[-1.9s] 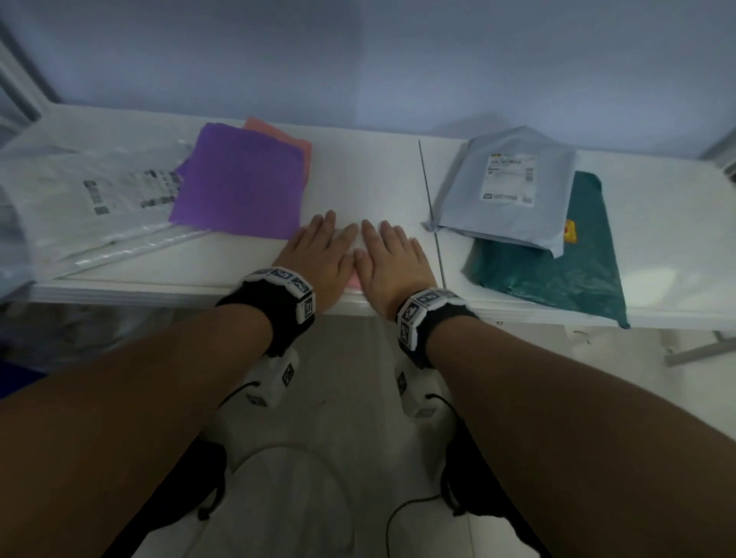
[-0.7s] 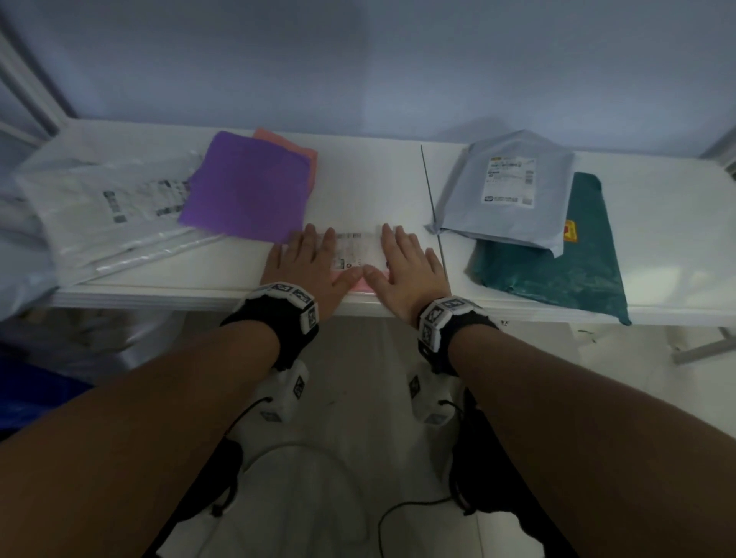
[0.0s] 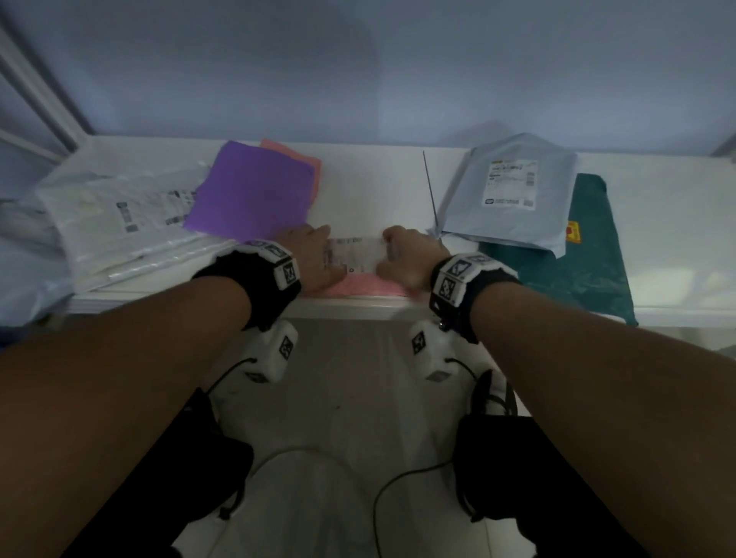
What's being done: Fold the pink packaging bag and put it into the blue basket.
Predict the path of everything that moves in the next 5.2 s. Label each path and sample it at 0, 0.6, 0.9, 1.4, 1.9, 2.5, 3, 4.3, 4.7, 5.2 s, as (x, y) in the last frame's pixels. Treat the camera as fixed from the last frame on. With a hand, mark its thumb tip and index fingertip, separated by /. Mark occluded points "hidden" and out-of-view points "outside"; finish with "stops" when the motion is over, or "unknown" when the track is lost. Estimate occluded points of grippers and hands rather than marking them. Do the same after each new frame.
pink packaging bag with label: (358, 266) (355, 258) (355, 211) (365, 255) (360, 251) (356, 259) (345, 264) (355, 268) (349, 271) (352, 253)
left hand: (344, 267)/(325, 229) (325, 236)/(315, 225) (308, 216)/(307, 208) (348, 251)/(342, 234) (354, 260)/(344, 231) (351, 262)/(335, 233) (343, 270)/(317, 238) (324, 274)/(324, 263) (334, 291)/(324, 231) (338, 237)/(330, 221)
right hand: (373, 268)/(383, 239) (384, 228)/(387, 225) (396, 211)/(390, 201) (395, 242)/(396, 237) (369, 255)/(378, 233) (370, 261)/(375, 236) (367, 259)/(372, 230) (379, 276)/(391, 262) (387, 259)/(383, 250) (390, 276)/(393, 211)

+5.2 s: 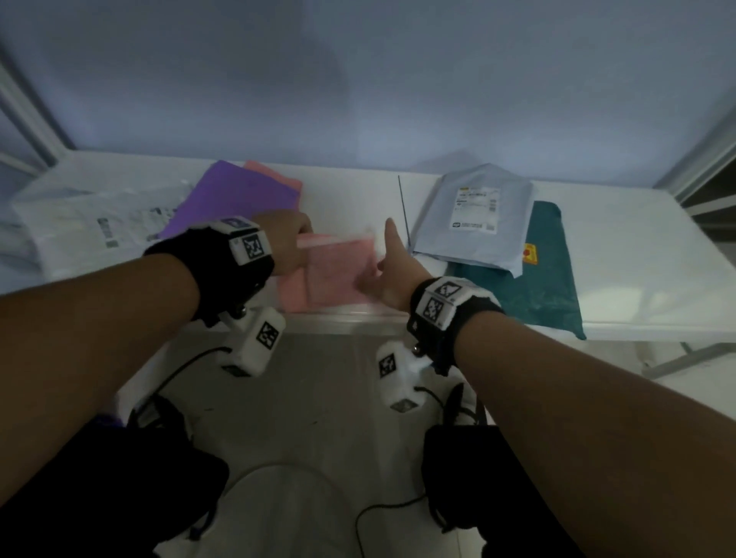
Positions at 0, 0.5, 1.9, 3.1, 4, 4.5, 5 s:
pink packaging bag with label: (329, 272) (324, 262) (308, 231) (339, 199) (345, 191) (347, 200) (344, 216)
left hand: (315, 256)/(308, 241) (294, 227)/(286, 226) (279, 232)/(239, 229) (273, 148)/(262, 171) (293, 147)/(302, 178) (293, 149)/(302, 187) (284, 159)/(290, 187)
right hand: (364, 293)/(367, 233) (380, 257)/(389, 257) (343, 182)/(356, 201) (403, 155)/(394, 188) (402, 144)/(388, 172) (399, 139)/(385, 177) (398, 162)/(393, 201)

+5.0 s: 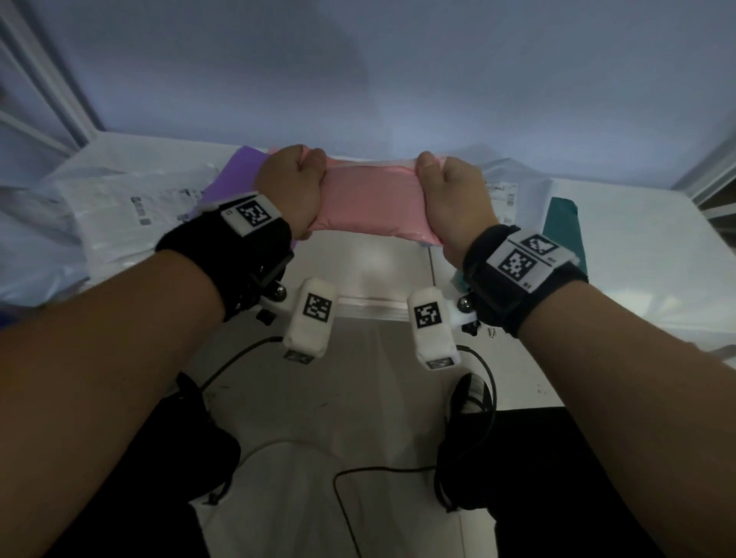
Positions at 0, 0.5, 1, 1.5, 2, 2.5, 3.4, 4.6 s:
pink packaging bag with label: (371, 201) (360, 243) (355, 263) (349, 261) stops
left hand: (318, 144)/(320, 172) (318, 205)/(310, 218) (317, 244)/(307, 220) (343, 255)/(336, 231) (341, 266)/(317, 237) stops
right hand: (426, 151)/(419, 189) (404, 205)/(399, 222) (400, 244)/(402, 232) (354, 253)/(360, 236) (364, 262)/(383, 240) (364, 264)/(392, 243) (364, 265)/(392, 242) (368, 266)/(376, 241)

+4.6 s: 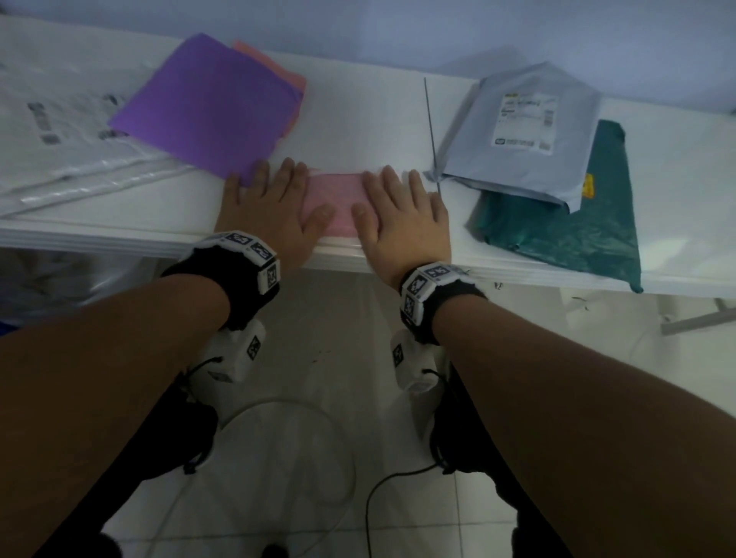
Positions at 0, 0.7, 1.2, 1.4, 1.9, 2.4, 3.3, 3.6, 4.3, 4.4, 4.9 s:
pink packaging bag with label: (337, 202) (356, 200) (361, 149) (366, 99) (361, 70) (350, 195) (339, 207) (334, 207) (336, 211) (336, 213) (335, 198)
left hand: (327, 209)/(301, 167) (312, 203)/(309, 194) (305, 101)/(282, 122) (308, 32)/(302, 62) outside/(271, 20) (294, 158)/(281, 129) (328, 201)/(320, 162) (322, 204)/(304, 164) (319, 216)/(290, 175) (314, 224)/(283, 180) (325, 230)/(282, 190)
right hand: (362, 206)/(372, 172) (387, 215)/(394, 217) (438, 108)/(420, 131) (457, 48)/(428, 79) (446, 30)/(442, 89) (392, 193)/(407, 172) (343, 207)/(358, 171) (343, 204)/(365, 168) (370, 200)/(383, 183) (380, 203)/(401, 188) (374, 159)/(373, 175)

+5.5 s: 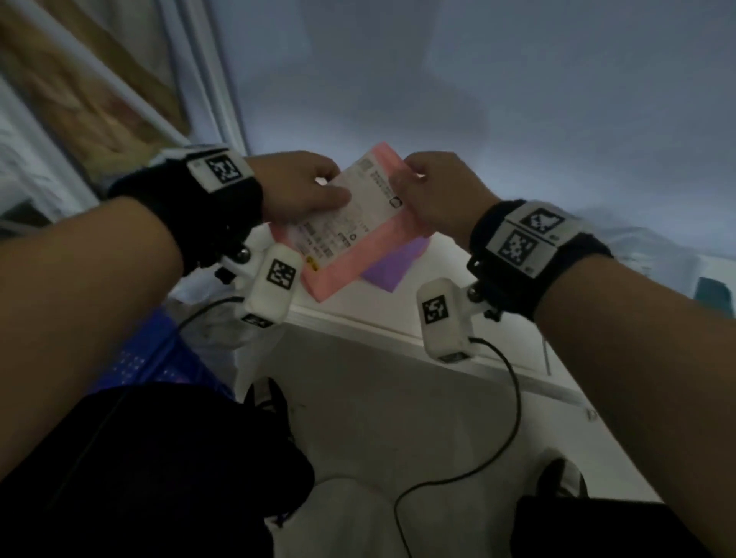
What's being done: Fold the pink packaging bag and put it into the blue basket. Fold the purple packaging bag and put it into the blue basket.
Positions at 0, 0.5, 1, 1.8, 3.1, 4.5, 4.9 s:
pink packaging bag with label: (351, 221) (122, 263) (89, 367) (148, 409) hidden hidden hidden
large purple packaging bag: (393, 267) (393, 267) (393, 267) (393, 267) (361, 228) (519, 250) (480, 310)
left hand: (349, 193)/(340, 199) (99, 248)/(107, 249) (68, 353)/(76, 355) (140, 386)/(138, 390) (322, 211)/(321, 216) (454, 237)/(451, 232) (426, 288)/(421, 292)
right hand: (398, 171)/(399, 195) (153, 223)/(156, 219) (120, 314)/(124, 321) (96, 326)/(117, 329) (411, 232)/(420, 242) (543, 268)/(539, 265) (532, 340)/(525, 336)

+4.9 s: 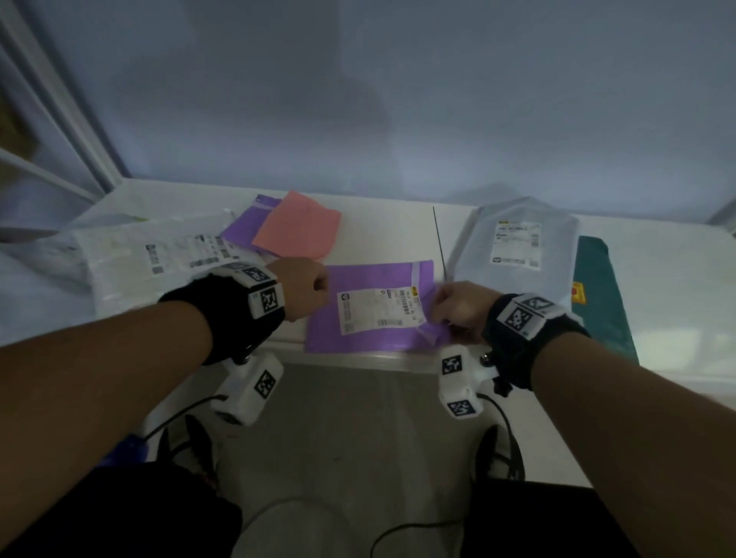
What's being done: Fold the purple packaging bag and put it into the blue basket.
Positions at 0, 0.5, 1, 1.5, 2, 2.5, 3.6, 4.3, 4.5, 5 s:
left hand: (326, 291)/(320, 296) (360, 291)/(353, 262) (363, 293)/(360, 270) (362, 297)/(361, 269) (362, 300)/(350, 268) (363, 306)/(353, 274) (360, 298)/(354, 267) (360, 305)/(351, 282) (367, 294)/(354, 268) (364, 302)/(350, 271)
right hand: (440, 325)/(431, 323) (389, 282)/(396, 269) (368, 290)/(373, 267) (369, 294)/(373, 272) (374, 301)/(393, 271) (375, 303)/(391, 273) (375, 305)/(389, 276) (379, 299)/(389, 284) (376, 295)/(381, 268) (377, 298)/(392, 269)

